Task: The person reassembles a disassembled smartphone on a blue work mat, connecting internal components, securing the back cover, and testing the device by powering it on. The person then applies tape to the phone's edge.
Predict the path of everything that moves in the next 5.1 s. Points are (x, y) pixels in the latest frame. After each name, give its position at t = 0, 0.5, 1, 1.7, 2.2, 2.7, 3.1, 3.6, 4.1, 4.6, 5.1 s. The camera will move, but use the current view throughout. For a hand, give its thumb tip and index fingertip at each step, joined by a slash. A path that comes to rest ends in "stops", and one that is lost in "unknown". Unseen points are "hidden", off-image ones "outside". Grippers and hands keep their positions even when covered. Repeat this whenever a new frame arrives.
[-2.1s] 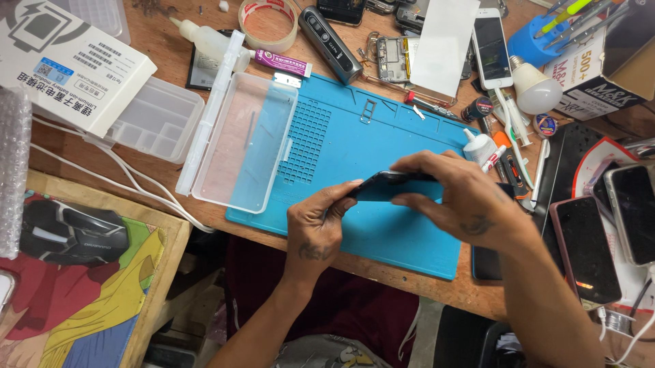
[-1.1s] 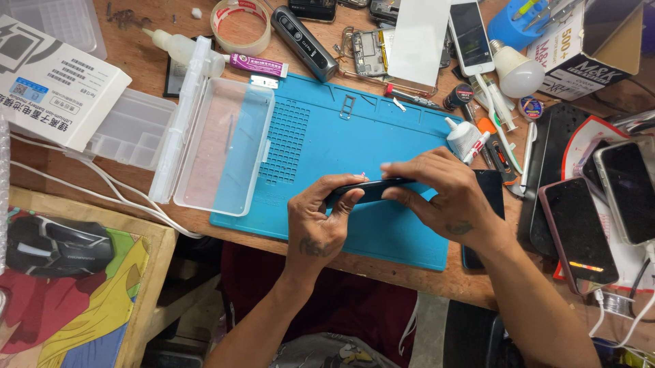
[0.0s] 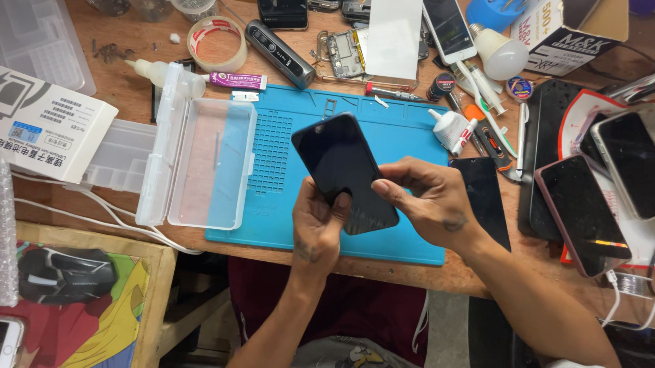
dark blue Vivo smartphone: (345, 174) (371, 195) (365, 196) (359, 194) (359, 193) (354, 192) (353, 192) (351, 194) (348, 194) (359, 195) (377, 194)
left hand: (349, 193)/(345, 181) (356, 208)/(348, 181) (354, 200)/(350, 189) (356, 197)/(354, 185) (357, 199)/(354, 187) (350, 197)/(346, 188) (350, 197)/(348, 191) (335, 197)/(332, 185) (335, 196)/(333, 189) (340, 199)/(337, 187) (371, 193)/(368, 184)
right hand: (378, 188)/(375, 176) (390, 205)/(383, 185) (382, 206)/(373, 187) (370, 198)/(365, 184) (368, 197)/(364, 187) (360, 196)/(356, 184) (364, 196)/(354, 190) (358, 199)/(354, 179) (357, 194)/(348, 188) (380, 201)/(372, 179) (390, 194)/(384, 181)

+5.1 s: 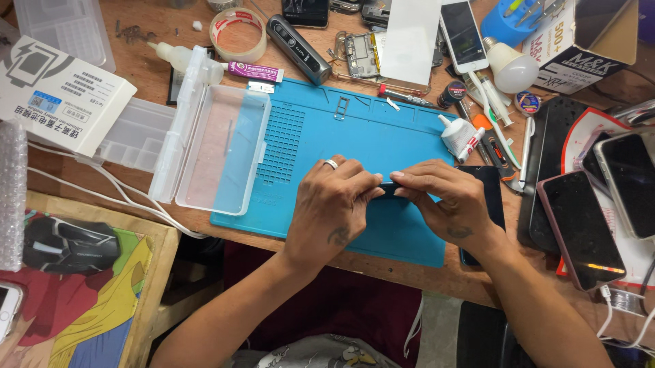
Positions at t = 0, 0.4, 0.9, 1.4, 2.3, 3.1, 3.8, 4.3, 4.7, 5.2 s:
dark blue Vivo smartphone: (387, 190) (389, 192) (397, 189) (397, 189) (382, 189) (377, 193) (372, 192) (371, 200) (373, 207) (381, 203)
left hand: (381, 188)/(379, 180) (380, 191)/(379, 183) (391, 192)/(385, 186) (378, 189)/(382, 192) (376, 189)/(373, 190) (373, 199)/(371, 189) (367, 207)/(364, 175) (369, 196)/(364, 172) (385, 201)/(372, 170) (395, 200)/(379, 177)
right hand: (399, 192)/(394, 178) (398, 193)/(392, 179) (410, 192)/(408, 179) (406, 191)/(403, 179) (389, 194)/(381, 178) (384, 199)/(380, 186) (385, 201)/(384, 182) (389, 203)/(383, 187) (397, 206)/(386, 191) (400, 201)/(395, 191)

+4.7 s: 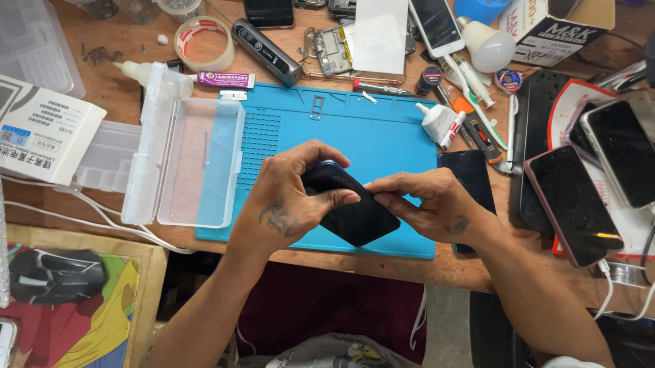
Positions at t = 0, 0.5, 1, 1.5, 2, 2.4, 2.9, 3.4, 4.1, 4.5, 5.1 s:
dark blue Vivo smartphone: (353, 205) (358, 201) (356, 192) (373, 185) (367, 186) (367, 185) (368, 192) (366, 192) (370, 183) (372, 185) (378, 184)
left hand: (361, 199)/(346, 168) (370, 197)/(352, 175) (371, 194)/(351, 169) (368, 198)/(357, 186) (368, 203)/(364, 194) (368, 202)/(367, 197) (365, 199)/(357, 188) (360, 200)/(355, 188) (366, 190)/(361, 182) (357, 186)/(360, 190) (369, 188)/(370, 179)
right hand: (379, 201)/(366, 188) (381, 197)/(374, 187) (382, 188)/(380, 181) (381, 192)/(386, 182) (369, 200)/(370, 190) (378, 198)/(371, 195) (374, 205)/(381, 184) (375, 196)/(377, 187) (376, 192)/(374, 179) (380, 192)/(372, 179) (384, 193)/(384, 177)

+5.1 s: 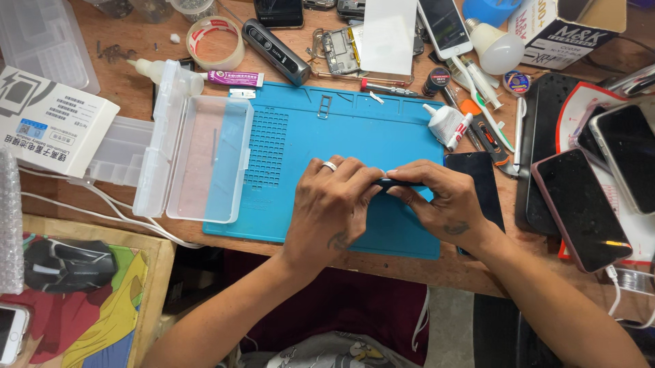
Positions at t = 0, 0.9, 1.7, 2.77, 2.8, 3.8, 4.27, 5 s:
dark blue Vivo smartphone: (385, 184) (377, 186) (373, 187) (361, 199) (361, 199) (363, 203) (371, 203) (378, 209)
left hand: (376, 188)/(377, 179) (371, 192)/(367, 178) (361, 188)/(366, 185) (351, 210)/(350, 196) (351, 210)/(351, 196) (352, 214)/(353, 204) (370, 218)/(359, 190) (359, 208)/(364, 196)
right hand: (390, 193)/(391, 177) (386, 194)/(387, 176) (382, 193)/(376, 182) (385, 208)/(365, 205) (385, 208)/(365, 205) (376, 218)/(374, 197) (390, 214)/(392, 193) (398, 216)/(398, 201)

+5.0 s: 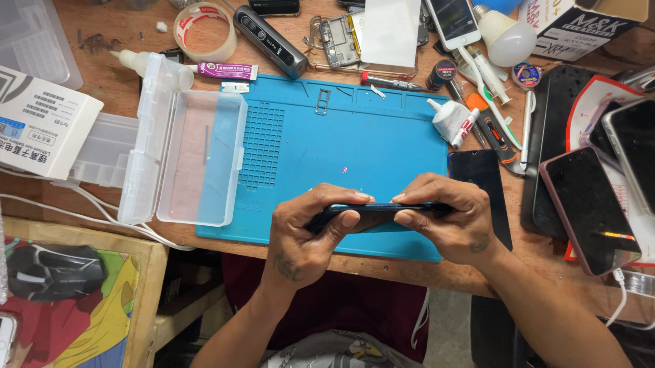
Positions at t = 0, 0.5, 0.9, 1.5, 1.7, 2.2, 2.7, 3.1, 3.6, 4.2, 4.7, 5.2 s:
dark blue Vivo smartphone: (379, 215) (378, 212) (376, 210) (375, 212) (373, 213) (373, 211) (373, 208) (376, 179) (366, 158) (371, 143) (367, 150) (355, 149)
left hand: (359, 215)/(364, 201) (354, 201)/(358, 187) (359, 198)/(361, 184) (363, 201)/(367, 186) (360, 202)/(366, 186) (360, 199)/(364, 186) (361, 195)/(364, 182) (363, 162)/(360, 145) (367, 166)/(373, 163) (343, 163)/(346, 149) (377, 176)/(380, 163) (375, 172)/(379, 166)
right hand: (399, 221)/(400, 205) (392, 215)/(398, 185) (391, 213)/(388, 195) (395, 212)/(394, 194) (394, 214)/(393, 196) (393, 211)/(389, 196) (393, 208)/(389, 193) (407, 168)/(404, 146) (412, 155)/(391, 149) (407, 166)/(398, 146) (411, 161)/(394, 145) (405, 180)/(393, 147)

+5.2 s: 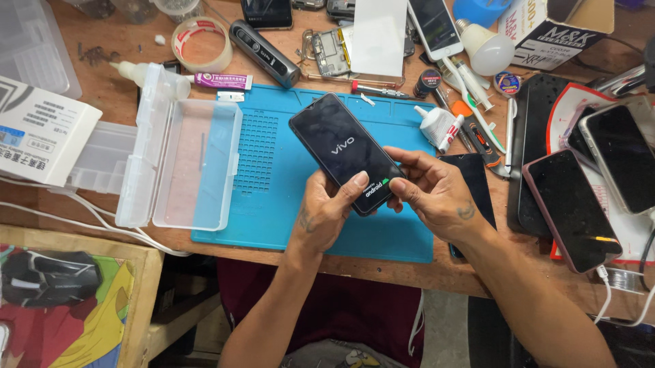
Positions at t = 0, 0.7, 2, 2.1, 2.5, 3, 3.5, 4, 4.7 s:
dark blue Vivo smartphone: (347, 154) (330, 145) (299, 147) (305, 150) (291, 147) (304, 153) (306, 150) (312, 159) (326, 169)
left hand: (366, 176)/(370, 170) (375, 176)/(372, 171) (347, 152)/(349, 151) (352, 156)/(354, 153) (337, 151)/(337, 148) (351, 157)/(353, 166) (352, 159)/(353, 157) (352, 172)/(357, 167) (367, 185)/(369, 179)
right hand: (395, 184)/(383, 153) (399, 177)/(391, 156) (404, 180)/(397, 157) (394, 182)/(393, 137) (360, 226)/(355, 168) (397, 169)/(379, 186) (365, 194)/(369, 193) (387, 186)/(384, 147) (416, 155)/(392, 163)

